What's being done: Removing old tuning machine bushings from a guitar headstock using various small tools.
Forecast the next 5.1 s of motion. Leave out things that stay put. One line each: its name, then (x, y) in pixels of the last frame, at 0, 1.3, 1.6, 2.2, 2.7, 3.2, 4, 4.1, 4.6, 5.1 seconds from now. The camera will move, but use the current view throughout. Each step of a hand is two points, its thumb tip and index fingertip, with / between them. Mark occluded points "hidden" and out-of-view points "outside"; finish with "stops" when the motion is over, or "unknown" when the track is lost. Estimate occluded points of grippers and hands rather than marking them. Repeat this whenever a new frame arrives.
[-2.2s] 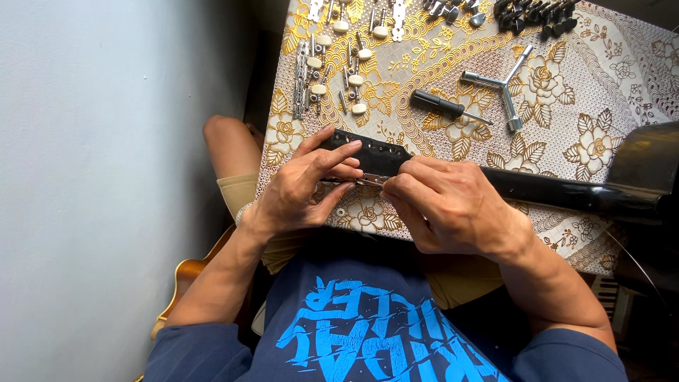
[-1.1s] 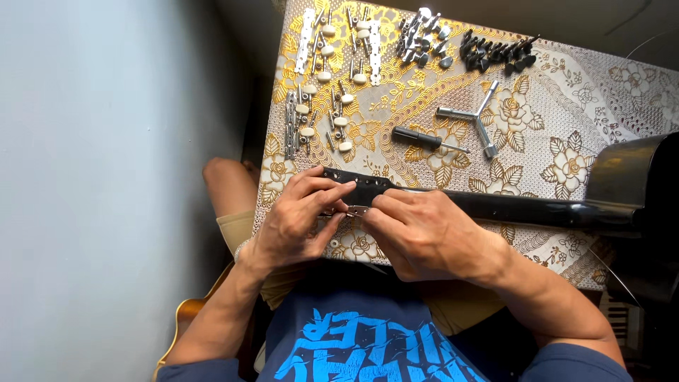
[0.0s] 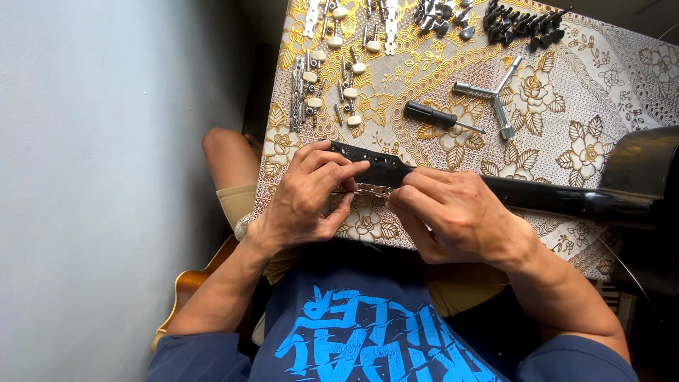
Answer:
red-handled screwdriver: (388, 194) (453, 166) (460, 133) (458, 143) (456, 145) (459, 142) (431, 224) (431, 221) (425, 222) (393, 184)
left hand: (351, 190)/(367, 159) (332, 168)/(326, 172) (361, 177)/(351, 170) (357, 182)/(350, 175) (363, 176)/(356, 176) (356, 184)/(347, 186) (364, 216)/(356, 207) (363, 216)/(355, 207) (364, 214)/(359, 205) (361, 181)/(372, 165)
right hand: (398, 201)/(398, 211) (449, 171)/(443, 161) (463, 141)/(460, 127) (461, 150)/(459, 138) (458, 153)/(457, 141) (462, 149)/(460, 140) (449, 230)/(434, 229) (449, 229)/(433, 227) (444, 228)/(430, 227) (413, 191)/(404, 191)

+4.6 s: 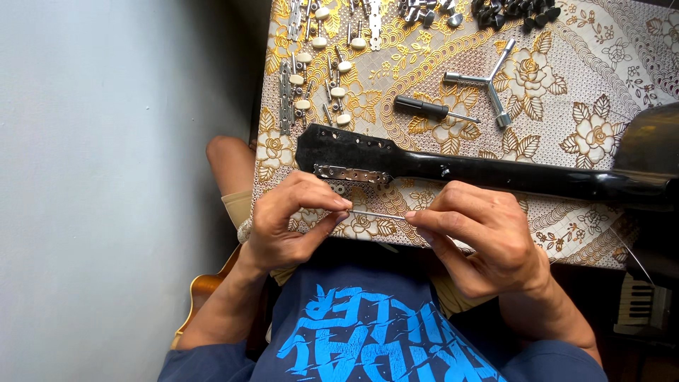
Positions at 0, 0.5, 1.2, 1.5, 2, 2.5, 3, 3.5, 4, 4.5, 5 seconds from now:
red-handled screwdriver: (404, 218) (372, 181) hidden hidden hidden hidden hidden hidden hidden (348, 176) (352, 174)
left hand: (348, 212)/(341, 204) (347, 180)/(353, 164) (339, 175)/(339, 157) (340, 175)/(341, 161) (340, 179)/(340, 160) (338, 179)/(339, 174) (338, 176)/(337, 171) (334, 179)/(337, 174) (339, 175)/(338, 170) stops
right hand: (422, 223)/(410, 223) (392, 187)/(383, 188) (372, 186)/(360, 176) (371, 188)/(354, 174) (370, 190)/(351, 171) (370, 187)/(366, 180) (371, 189)/(359, 175) (373, 186)/(365, 179) (371, 182)/(363, 179) (374, 180)/(373, 184) (368, 181)/(370, 182)

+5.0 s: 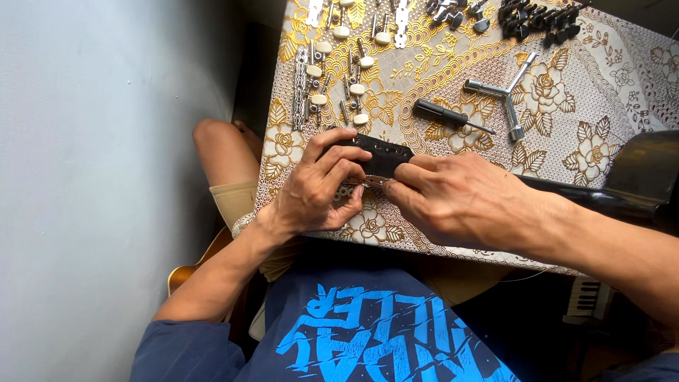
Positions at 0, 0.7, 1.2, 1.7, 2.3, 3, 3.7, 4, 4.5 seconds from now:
black acoustic guitar: (576, 197) (557, 190) (556, 187) (553, 185) (552, 184) (550, 181) (549, 182) (554, 179) (569, 177)
right hand: (400, 193)/(400, 192) (401, 190)/(404, 195) (394, 200)/(403, 194) (406, 193)/(397, 184) (399, 193)/(404, 193) (397, 189)/(408, 196) (410, 197)/(407, 198) (418, 191)/(419, 195) (402, 198)/(424, 196)

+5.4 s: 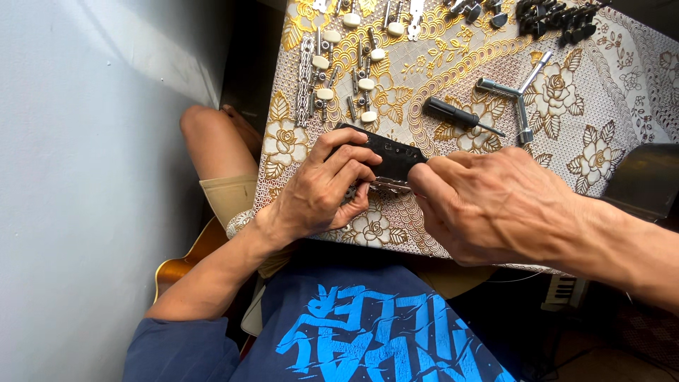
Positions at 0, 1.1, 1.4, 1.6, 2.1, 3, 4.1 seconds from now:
black acoustic guitar: (599, 198) (598, 199) (601, 200) (605, 198) (610, 195) (610, 195) (585, 200)
right hand: (416, 204)/(435, 191) (410, 203)/(439, 197) (425, 193)/(433, 201) (408, 206)/(431, 194) (417, 186)/(438, 195) (407, 202)/(436, 183) (425, 196)/(424, 201)

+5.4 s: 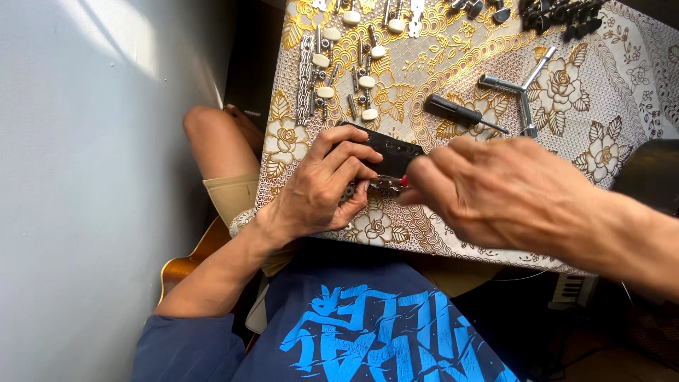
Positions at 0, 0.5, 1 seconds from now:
black acoustic guitar: (615, 189) (602, 198) (597, 199)
right hand: (408, 215)/(434, 191) (403, 206)/(434, 185) (419, 195)/(425, 186)

